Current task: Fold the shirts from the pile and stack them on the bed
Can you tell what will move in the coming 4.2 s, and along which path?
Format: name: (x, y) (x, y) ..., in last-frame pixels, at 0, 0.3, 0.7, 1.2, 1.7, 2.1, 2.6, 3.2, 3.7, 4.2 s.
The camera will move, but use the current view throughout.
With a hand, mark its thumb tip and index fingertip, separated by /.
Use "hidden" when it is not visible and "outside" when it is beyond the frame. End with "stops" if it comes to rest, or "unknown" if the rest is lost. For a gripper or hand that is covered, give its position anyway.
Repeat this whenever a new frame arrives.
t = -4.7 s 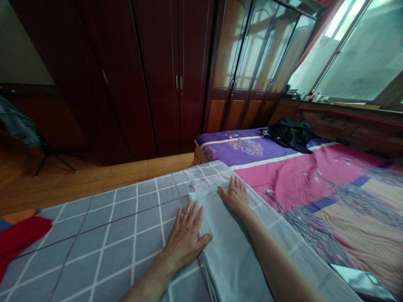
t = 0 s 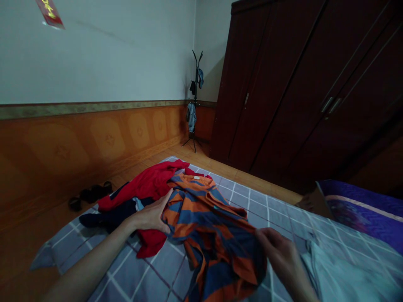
orange and blue striped T-shirt: (211, 231) (218, 235) (227, 241) (243, 251) (221, 248) (205, 238) (215, 244) (219, 231) (212, 236) (211, 235)
red garment: (150, 186) (154, 186) (165, 172) (163, 187) (162, 185) (155, 183) stops
left hand: (167, 230)/(172, 190) (174, 206)/(182, 195) (148, 150)/(149, 143) (167, 180)/(167, 173) (207, 230)/(211, 222) (180, 209)/(187, 199) (176, 168)/(179, 166) (216, 287)/(230, 254) (198, 204)/(196, 205) (204, 194)/(201, 197)

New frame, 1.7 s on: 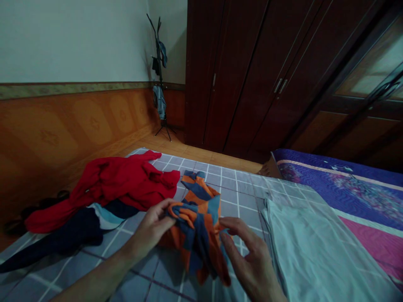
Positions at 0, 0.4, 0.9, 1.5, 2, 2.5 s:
orange and blue striped T-shirt: (196, 228) (182, 222) (189, 227) (193, 213) (188, 219) (187, 219)
red garment: (120, 183) (115, 182) (113, 181) stops
left hand: (179, 217)/(184, 208) (153, 202)/(161, 190) (142, 160)/(145, 158) (194, 263)/(204, 230) (169, 194)/(168, 195) (172, 183)/(170, 186)
right hand: (221, 234)/(215, 225) (214, 233)/(202, 213) (228, 233)/(221, 233) (222, 196)/(222, 204) (231, 188)/(230, 189) (218, 214)/(222, 192)

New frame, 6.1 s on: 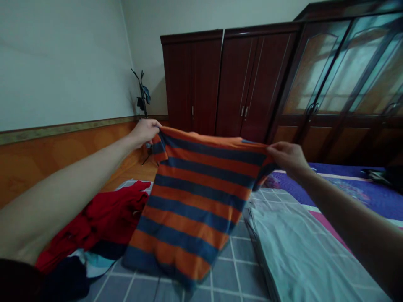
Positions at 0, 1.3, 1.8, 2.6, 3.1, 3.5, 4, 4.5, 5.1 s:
orange and blue striped T-shirt: (195, 197) (202, 249) (202, 249) (202, 228) (202, 225) (205, 225) (203, 225) (202, 226) (200, 227)
red garment: (104, 218) (101, 215) (108, 209) (165, 182) stops
left hand: (157, 131)/(162, 130) (142, 229)/(155, 217) (122, 228)/(126, 224) (168, 183)/(167, 184) (172, 183)/(172, 181) stops

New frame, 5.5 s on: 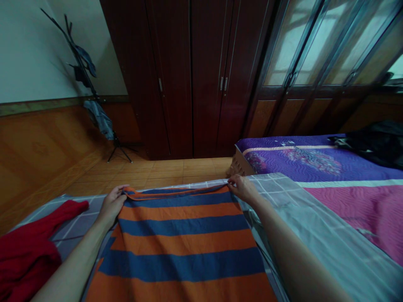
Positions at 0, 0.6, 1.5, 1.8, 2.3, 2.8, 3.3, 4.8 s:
orange and blue striped T-shirt: (181, 250) (184, 250) (187, 252) (186, 250) (187, 251) (187, 252) (189, 252) (192, 289)
left hand: (130, 194)/(130, 186) (131, 195)/(129, 185) (139, 198)/(139, 191) (127, 186)/(127, 185) (132, 195)/(134, 187) (131, 189)/(132, 188) (125, 190)/(127, 187) outside
right hand: (230, 184)/(229, 186) (237, 185)/(238, 188) (231, 186)/(230, 187) (231, 180)/(228, 179) (232, 186)/(229, 186) (233, 180)/(230, 179) (234, 183)/(231, 179) (242, 229)/(237, 208)

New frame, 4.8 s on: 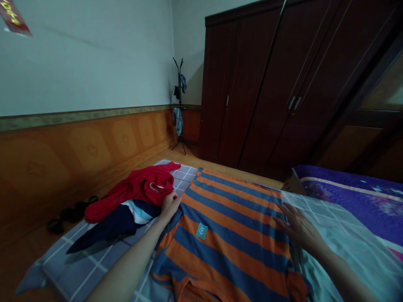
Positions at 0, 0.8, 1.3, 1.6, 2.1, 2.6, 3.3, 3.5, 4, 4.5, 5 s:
orange and blue striped T-shirt: (230, 233) (228, 226) (230, 227) (230, 229) (228, 225) (222, 225) (221, 227) (223, 225) (220, 227) (220, 227) (220, 224)
left hand: (179, 198)/(180, 202) (183, 198)/(186, 195) (187, 195)/(188, 191) (175, 215)/(176, 207) (155, 217)/(153, 215) (152, 221)/(150, 224) (145, 222)/(150, 220) (146, 221)/(149, 222) (138, 228)/(144, 227) (136, 231)/(138, 224) (130, 237)/(131, 239)
right hand: (276, 218)/(276, 206) (287, 238)/(277, 231) (289, 237)/(279, 230) (291, 240)/(281, 234) unknown

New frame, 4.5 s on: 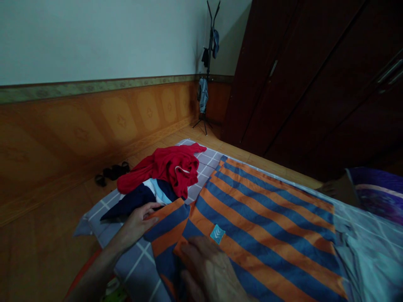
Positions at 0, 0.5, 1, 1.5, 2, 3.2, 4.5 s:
orange and blue striped T-shirt: (255, 235) (256, 232) (257, 225) (256, 223) (255, 217) (253, 228) (253, 239)
left hand: (162, 216)/(164, 207) (157, 219)/(157, 221) (189, 204)/(191, 206) (182, 204)/(185, 204) (183, 206)/(186, 204) (165, 222)/(162, 215) (166, 276)/(180, 250)

